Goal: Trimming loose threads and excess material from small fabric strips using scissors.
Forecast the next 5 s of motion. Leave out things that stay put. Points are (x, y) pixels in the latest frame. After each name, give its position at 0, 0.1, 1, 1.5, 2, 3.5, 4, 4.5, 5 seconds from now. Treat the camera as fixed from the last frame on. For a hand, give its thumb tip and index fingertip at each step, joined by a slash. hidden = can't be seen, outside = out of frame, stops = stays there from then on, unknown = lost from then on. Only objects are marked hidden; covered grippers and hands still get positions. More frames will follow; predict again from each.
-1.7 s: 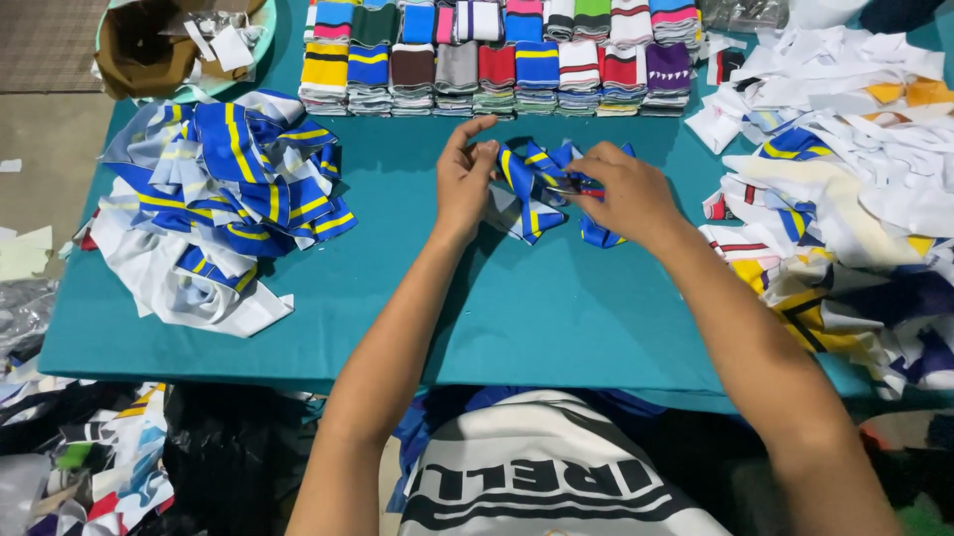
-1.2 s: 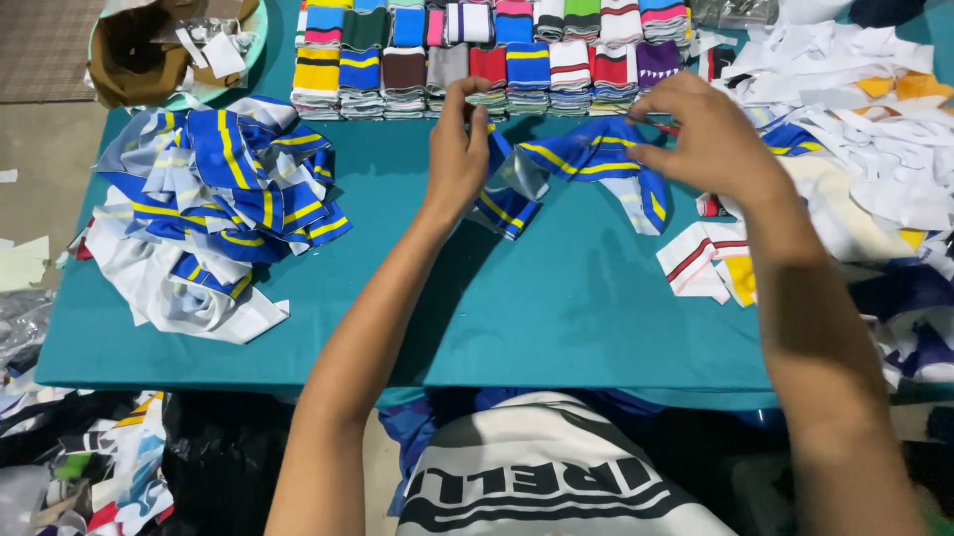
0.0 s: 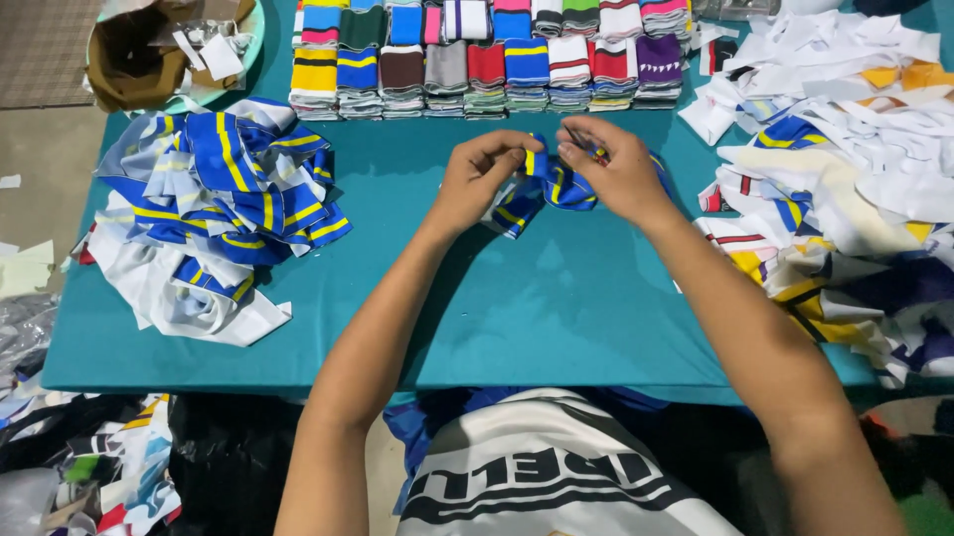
red-handled thread snips: (587, 146) (589, 149) (594, 156) (600, 141) (559, 168) (562, 174) stops
blue fabric strip with yellow stripe: (519, 191) (523, 189) (524, 196) (524, 197) (517, 184) (526, 170) stops
wide blue fabric strip with yellow stripes: (572, 185) (568, 188) (577, 200) (581, 186) (611, 158) (621, 161) stops
left hand: (520, 146)/(543, 136) (523, 149)/(549, 136) (548, 180)/(549, 137) (537, 162)/(536, 140) (524, 155)/(521, 117) (550, 178)/(543, 116) (559, 190)/(549, 119) (558, 189)/(548, 116) (556, 185)/(542, 109)
right hand: (557, 153)/(560, 124) (560, 167)/(556, 150) (561, 182)/(571, 169) (581, 142)/(575, 137) (565, 157)/(559, 196) stops

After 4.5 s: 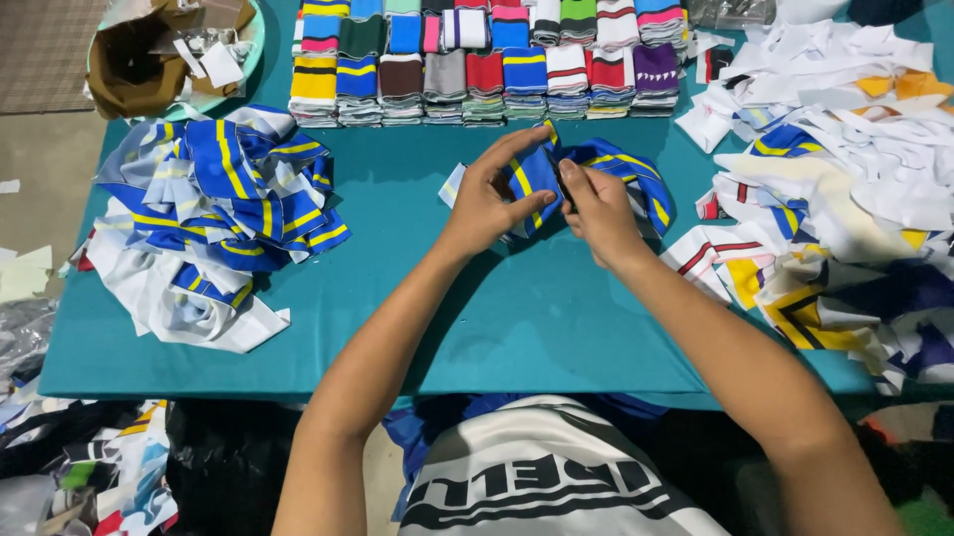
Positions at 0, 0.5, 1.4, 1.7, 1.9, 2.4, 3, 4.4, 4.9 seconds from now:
red-handled thread snips: (563, 185) (563, 184) (569, 183) (559, 185) (558, 184) (545, 188) (548, 187) (570, 150) (606, 147)
blue fabric strip with yellow stripe: (528, 185) (525, 180) (534, 191) (530, 201) (528, 205) (527, 214) (530, 214) (524, 204) (508, 187)
wide blue fabric strip with yellow stripes: (620, 173) (620, 173) (620, 173) (620, 173) (620, 173) (620, 173) (620, 173) (608, 171) (579, 165)
left hand: (557, 198)/(547, 126) (555, 194)/(541, 119) (561, 210)/(553, 127) (542, 176)/(536, 131) (541, 180)/(543, 154) (541, 190)/(545, 171) (535, 185)/(539, 176) (527, 168)/(537, 159) (466, 121)/(481, 115)
right hand: (564, 159)/(563, 199) (563, 162)/(562, 205) (569, 159)/(569, 196) (561, 161)/(561, 201) (562, 162)/(561, 200) (548, 172)/(552, 205) (553, 174)/(558, 210) (571, 147)/(556, 168) (567, 160)/(590, 167)

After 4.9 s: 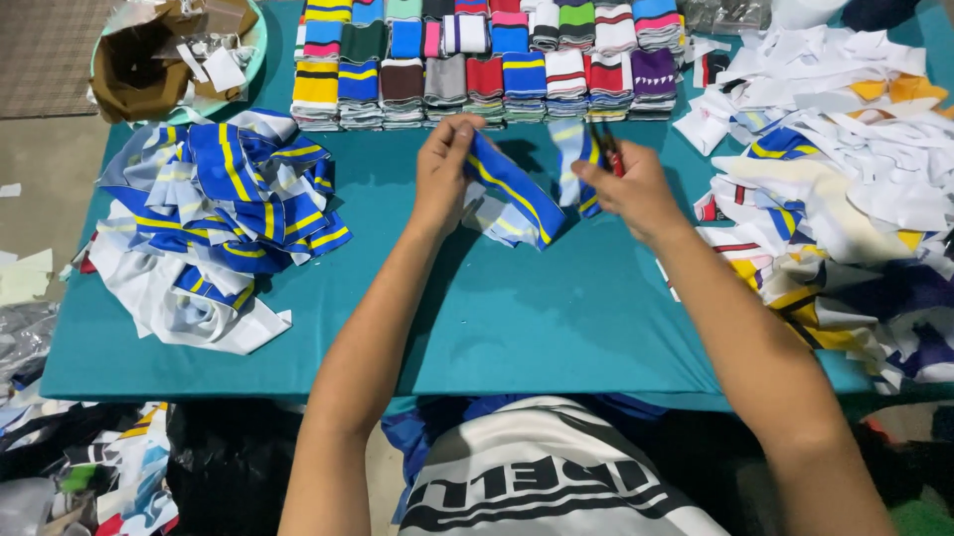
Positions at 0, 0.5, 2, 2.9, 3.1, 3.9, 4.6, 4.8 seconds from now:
red-handled thread snips: (608, 149) (615, 155) (600, 165) (634, 139) (637, 134) (654, 132) (660, 135) (623, 141)
blue fabric strip with yellow stripe: (510, 189) (511, 219) (235, 193) stops
wide blue fabric strip with yellow stripes: (581, 167) (585, 171) (555, 188) (577, 178) (575, 178) (566, 187) (544, 183) (543, 172)
left hand: (468, 124)/(483, 118) (515, 236)/(509, 205) (599, 201)/(599, 183) (547, 163)/(561, 186) (517, 149)/(530, 167) (576, 213)/(560, 234) (550, 177)/(544, 177) (545, 165)/(540, 157)
right hand: (569, 162)/(592, 169) (595, 166)/(598, 142) (577, 170)/(560, 155) (576, 155)/(611, 163) (591, 151)/(598, 146) (607, 143)/(604, 134) (611, 130)/(608, 128) (591, 139)/(582, 153)

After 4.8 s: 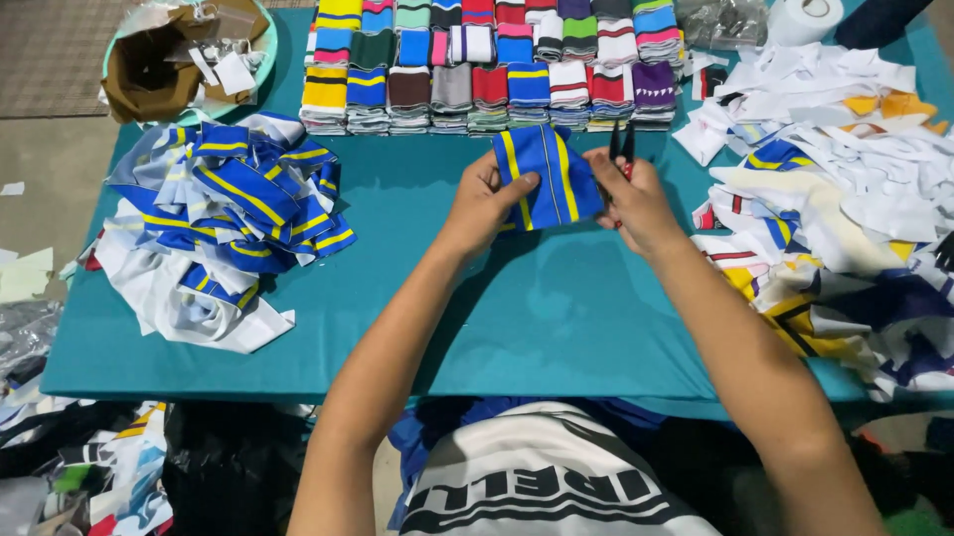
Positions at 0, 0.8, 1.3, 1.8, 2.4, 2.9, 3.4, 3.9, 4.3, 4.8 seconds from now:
red-handled thread snips: (622, 150) (684, 138) (756, 118) (615, 173) (603, 177) (586, 184) (601, 174) (612, 175) stops
wide blue fabric strip with yellow stripes: (544, 179) (601, 162) (629, 127) (560, 191) (543, 196) (528, 194) (533, 189) (545, 193) (550, 192) (538, 194)
left hand: (546, 172)/(542, 164) (537, 188)/(563, 191) (533, 180)/(533, 167) (542, 175)/(568, 215) (554, 180)/(556, 199) (551, 197)/(550, 192) (527, 183)/(511, 159) (520, 181)/(533, 166) (540, 196)/(555, 177) (541, 208)/(541, 174)
right hand: (592, 148)/(582, 162) (630, 185)/(613, 140) (725, 103)/(727, 112) (603, 198)/(626, 206) (567, 200)/(579, 201) (552, 199)/(568, 224) (563, 182)/(568, 185) (570, 185)/(561, 169) (577, 177)/(559, 147) (570, 183)/(560, 150)

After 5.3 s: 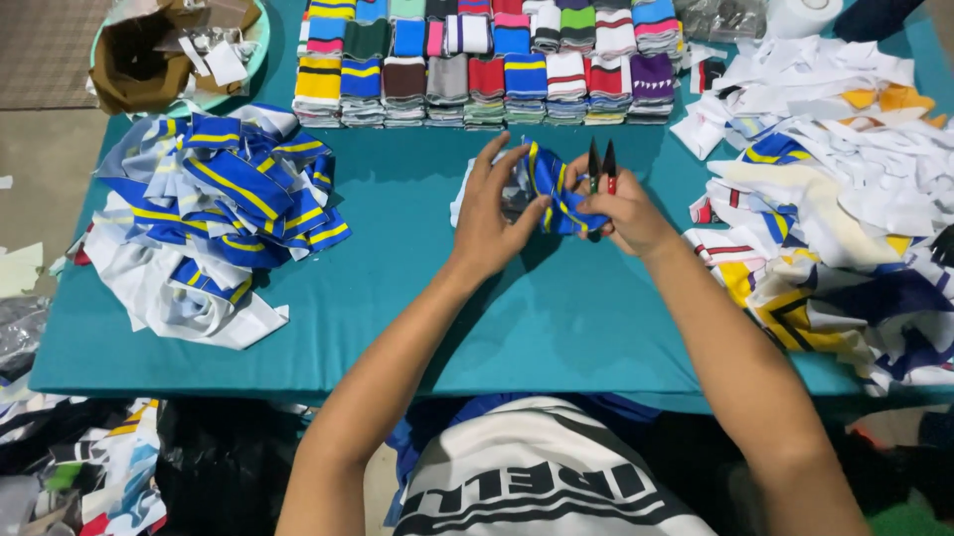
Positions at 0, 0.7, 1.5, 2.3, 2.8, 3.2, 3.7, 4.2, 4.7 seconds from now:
red-handled thread snips: (602, 171) (584, 186) (583, 179) (555, 192) (552, 195) (555, 195) (550, 202) (550, 203) hidden
wide blue fabric strip with yellow stripes: (549, 191) (529, 203) (535, 207) (531, 207) (531, 209) stops
left hand: (546, 196)/(528, 146) (512, 188)/(522, 190) (554, 196)/(537, 201) (542, 197)/(545, 193) (545, 200)/(548, 195) (551, 201)/(549, 196) (558, 214)/(556, 208) stops
right hand: (574, 206)/(564, 181) (552, 207)/(553, 195) (544, 187)/(544, 194) (563, 184)/(561, 214) (560, 185)/(568, 221) (565, 184)/(565, 215) (556, 188)/(567, 224) (558, 189)/(573, 225) (572, 177)/(569, 214)

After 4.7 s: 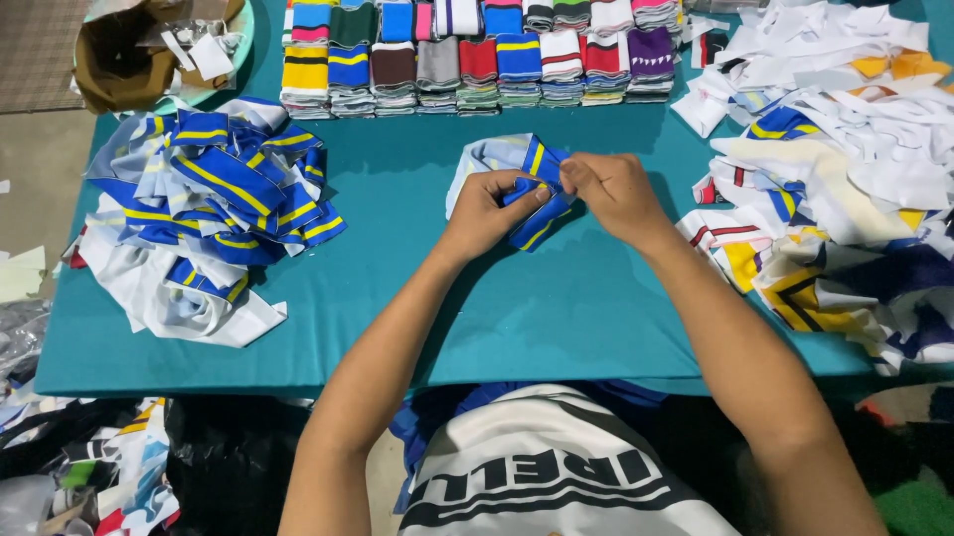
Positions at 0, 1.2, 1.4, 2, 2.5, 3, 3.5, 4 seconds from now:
left hand: (553, 193)/(554, 191) (543, 185)/(540, 193) (545, 184)/(545, 193) (551, 187)/(556, 195) (541, 186)/(558, 193) (548, 184)/(565, 185) (538, 173)/(556, 170) (538, 173)/(555, 171)
right hand: (566, 154)/(565, 193) (556, 159)/(563, 195) (553, 163)/(562, 198) (557, 159)/(561, 196) (545, 177)/(564, 199) (561, 157)/(565, 191) (557, 165)/(571, 195) (550, 169)/(569, 193)

